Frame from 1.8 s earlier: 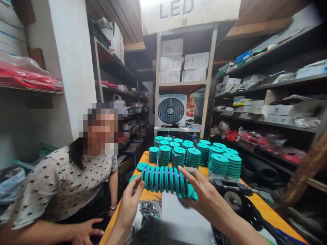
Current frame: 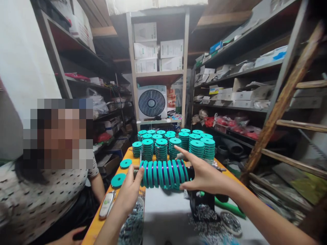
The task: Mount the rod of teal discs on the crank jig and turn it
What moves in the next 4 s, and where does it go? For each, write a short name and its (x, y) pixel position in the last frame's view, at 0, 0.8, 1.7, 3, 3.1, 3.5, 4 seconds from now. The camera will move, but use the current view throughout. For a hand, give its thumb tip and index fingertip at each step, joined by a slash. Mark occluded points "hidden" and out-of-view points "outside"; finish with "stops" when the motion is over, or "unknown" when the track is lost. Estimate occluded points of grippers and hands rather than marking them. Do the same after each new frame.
left hand: (142, 166)/(142, 171) (136, 168)/(136, 172) (147, 168)/(145, 162) (157, 175)/(154, 165) (156, 176)/(154, 164) (161, 172)/(155, 163) (162, 180)/(159, 163)
right hand: (182, 186)/(177, 147) (205, 165)/(195, 160) (160, 177)/(157, 162) (155, 174)/(163, 167) (155, 173)/(163, 167) (161, 164)/(165, 165) (161, 165)/(165, 164)

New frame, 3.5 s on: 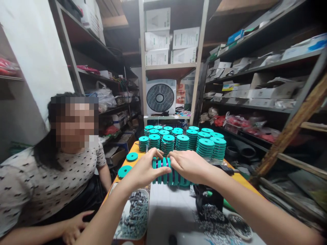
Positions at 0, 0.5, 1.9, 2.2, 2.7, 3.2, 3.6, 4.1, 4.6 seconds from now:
left hand: (170, 168)/(163, 158) (170, 175)/(168, 159) (188, 173)/(181, 157) (188, 172)/(180, 155) (188, 175)/(176, 156) (166, 147)/(170, 146) (154, 159)/(157, 143) (144, 164)/(144, 154) (165, 237)/(171, 224)
right hand: (169, 160)/(174, 161) (169, 161)/(173, 160) (182, 158)/(178, 151) (185, 164)/(180, 149) (180, 159)/(178, 159) (177, 158)/(173, 156) (154, 176)/(158, 158) (151, 182)/(157, 162) (153, 181)/(156, 161)

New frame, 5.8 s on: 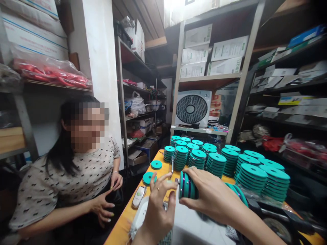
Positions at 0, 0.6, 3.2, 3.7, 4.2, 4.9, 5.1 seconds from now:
left hand: (170, 194)/(175, 189) (171, 185)/(176, 184) (178, 173)/(181, 169) (178, 172)/(182, 170) (178, 173)/(179, 165) (173, 176)/(173, 172) (175, 184)/(184, 182)
right hand: (185, 198)/(185, 178) (185, 198)/(185, 178) (181, 190)/(183, 168) (182, 186)/(182, 166) (182, 180)/(182, 163) (206, 190)/(202, 158) outside/(260, 223)

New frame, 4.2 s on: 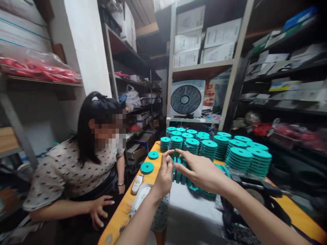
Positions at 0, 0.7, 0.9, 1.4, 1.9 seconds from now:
left hand: (172, 159)/(173, 151) (168, 161)/(168, 158) (169, 168)/(178, 166) (187, 188)/(185, 184) (187, 183)/(189, 189)
right hand: (174, 163)/(176, 149) (194, 168)/(192, 142) (249, 213)/(239, 191) (210, 197)/(208, 188) (208, 198)/(200, 210)

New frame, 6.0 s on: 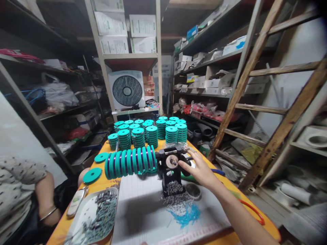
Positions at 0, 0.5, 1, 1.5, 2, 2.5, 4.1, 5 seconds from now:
right hand: (179, 162)/(183, 149) (181, 163)/(180, 153) (181, 164)/(179, 152) (181, 162)/(179, 150) (181, 163)/(180, 153) (138, 144)/(138, 144) (106, 172)/(114, 166) unknown

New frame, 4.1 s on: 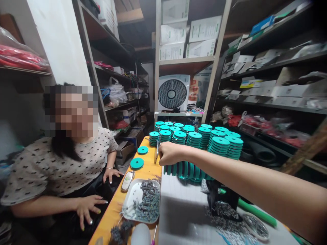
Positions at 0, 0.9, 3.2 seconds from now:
left hand: (108, 185)/(106, 200) (88, 193)/(91, 204) (94, 185)/(95, 204)

